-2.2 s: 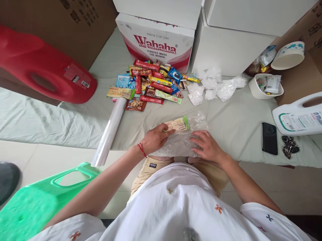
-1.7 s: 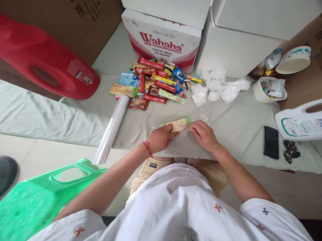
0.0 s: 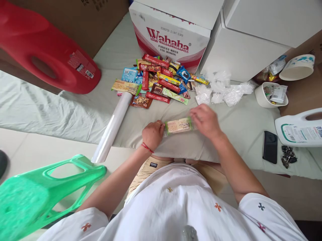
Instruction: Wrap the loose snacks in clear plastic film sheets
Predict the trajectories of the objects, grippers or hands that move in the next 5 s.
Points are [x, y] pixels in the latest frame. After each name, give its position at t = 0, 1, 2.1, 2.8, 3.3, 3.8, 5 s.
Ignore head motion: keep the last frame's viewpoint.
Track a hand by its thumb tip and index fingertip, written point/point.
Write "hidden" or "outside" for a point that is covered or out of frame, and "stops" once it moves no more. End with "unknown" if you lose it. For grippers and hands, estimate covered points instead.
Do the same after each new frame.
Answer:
beige and green snack packet: [179, 125] [184, 124] [181, 122] [184, 119] [183, 121] [171, 124] [193, 130]
clear plastic film sheet: [180, 125] [187, 124] [182, 122] [185, 120] [183, 121] [171, 124] [193, 131]
left hand: [163, 124]/[162, 127] [175, 127]/[179, 124] [176, 128]/[181, 125] [181, 128]/[187, 124] [177, 130]/[182, 118] [174, 131]/[177, 121] [198, 128]/[190, 122]
right hand: [191, 115]/[187, 113] [199, 115]/[197, 109] [182, 123]/[179, 122] [180, 134]/[177, 127] [185, 141]/[178, 130] [176, 128]/[173, 118] [199, 130]/[197, 123]

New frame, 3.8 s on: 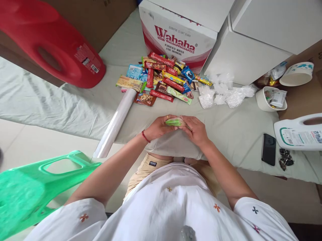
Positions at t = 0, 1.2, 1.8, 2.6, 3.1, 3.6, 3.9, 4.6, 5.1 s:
beige and green snack packet: [174, 122] [191, 129] [198, 134] [279, 95] stops
clear plastic film sheet: [174, 122] [191, 130] [198, 134] [279, 95] stops
clear plastic film sheet: [206, 100] [206, 100] [206, 100] [206, 100] [206, 100] [200, 109] [190, 130] [195, 134] [200, 135]
left hand: [178, 129]/[181, 119] [202, 127]/[194, 121] [207, 127]/[199, 121] [156, 131]/[156, 131] [152, 131]/[156, 131] [161, 133]/[163, 132] [187, 131]/[184, 132] [191, 134]/[183, 135] [189, 128]/[191, 136]
right hand: [180, 126]/[177, 117] [202, 129]/[200, 122] [209, 133]/[210, 128] unknown

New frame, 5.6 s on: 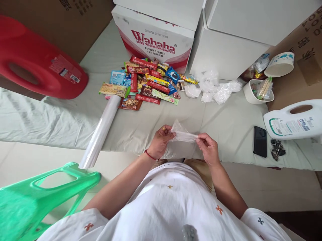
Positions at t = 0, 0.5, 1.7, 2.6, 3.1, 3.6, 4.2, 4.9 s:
clear plastic film sheet: [182, 133] [186, 134] [190, 139] [171, 141] [166, 139] [169, 140] [167, 137] [175, 138]
left hand: [177, 133]/[172, 131] [182, 140]/[179, 135] [188, 133]/[183, 138] [147, 132]/[143, 133] [184, 153]/[179, 147] [188, 150]/[185, 144] [184, 134]/[182, 137] [160, 121]/[155, 124]
right hand: [198, 138]/[196, 139] [190, 132]/[189, 134] [200, 139]/[197, 138] [200, 128]/[201, 130] [193, 128]/[194, 131] [196, 133]/[197, 136] [198, 133]/[195, 137] [200, 131]/[202, 133]

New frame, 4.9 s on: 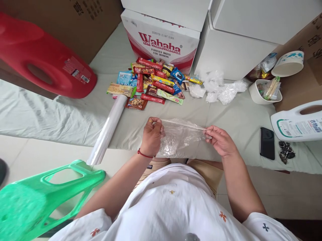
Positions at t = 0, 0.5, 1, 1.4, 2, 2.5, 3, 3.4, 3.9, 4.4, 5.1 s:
clear plastic film sheet: [180, 137] [179, 131] [172, 126] [174, 122] [174, 119] [176, 125] [181, 130] [184, 134] [178, 134] stops
bunch of yellow, pale green and red snack bars: [165, 88] [165, 88] [165, 88] [165, 88] [165, 88] [165, 88] [165, 88] [165, 88] [165, 88] [163, 88] [170, 82]
left hand: [165, 120]/[160, 123] [162, 110]/[159, 112] [144, 115]/[146, 125] [161, 124]/[156, 132] [141, 123]/[135, 122] [159, 142]/[164, 140] [172, 132]/[172, 129] [169, 129]/[167, 117] [167, 127]/[162, 113] stops
right hand: [206, 130]/[207, 132] [195, 117]/[192, 123] [180, 118]/[184, 123] [185, 120]/[190, 123] [196, 120]/[199, 121] [199, 123]/[201, 121] [204, 120]/[208, 116] [211, 142]/[212, 135] [199, 115]/[199, 109] [170, 104]/[171, 101] [176, 92]/[178, 82]

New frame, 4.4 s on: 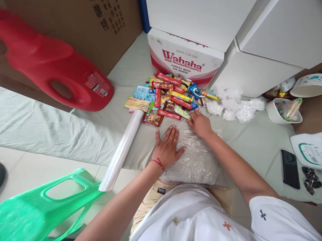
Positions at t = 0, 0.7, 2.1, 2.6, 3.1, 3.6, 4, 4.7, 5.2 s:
clear plastic film sheet: [194, 153] [194, 153] [194, 153] [189, 152] [191, 155] [188, 159] [188, 155] [186, 159] [191, 159]
bunch of yellow, pale green and red snack bars: [181, 104] [188, 98] [191, 150] [193, 149] [193, 149] [192, 150] [191, 150] [191, 151] [195, 152]
left hand: [185, 147]/[179, 130] [185, 147]/[179, 130] [178, 140]/[180, 130] [180, 142]/[180, 131] [173, 143]/[168, 125] [168, 144]/[172, 145] [166, 143]/[171, 133] [158, 161]/[166, 164] [185, 163]/[195, 162]
right hand: [188, 121]/[188, 117] [195, 109]/[196, 99] [192, 158]/[187, 143] [197, 132]/[198, 120] [202, 143]/[196, 143] unknown

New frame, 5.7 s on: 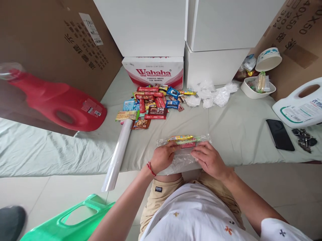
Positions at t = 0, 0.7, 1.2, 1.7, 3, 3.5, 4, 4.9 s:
clear plastic film sheet: [183, 153] [178, 146] [179, 142] [184, 141] [189, 139] [191, 138] [189, 140] [187, 139]
left hand: [171, 153]/[184, 147] [169, 166]/[172, 149] [159, 140]/[157, 137] [162, 140]/[162, 141] [176, 143]/[179, 135] [178, 143]/[179, 135] [179, 144]/[181, 135] [179, 144]/[185, 136]
right hand: [196, 155]/[188, 155] [185, 133]/[183, 135] [184, 133]/[183, 135] [201, 125]/[198, 123] [203, 123]/[202, 121] [206, 131]/[209, 133] [201, 133]/[203, 135] [183, 153]/[179, 142]

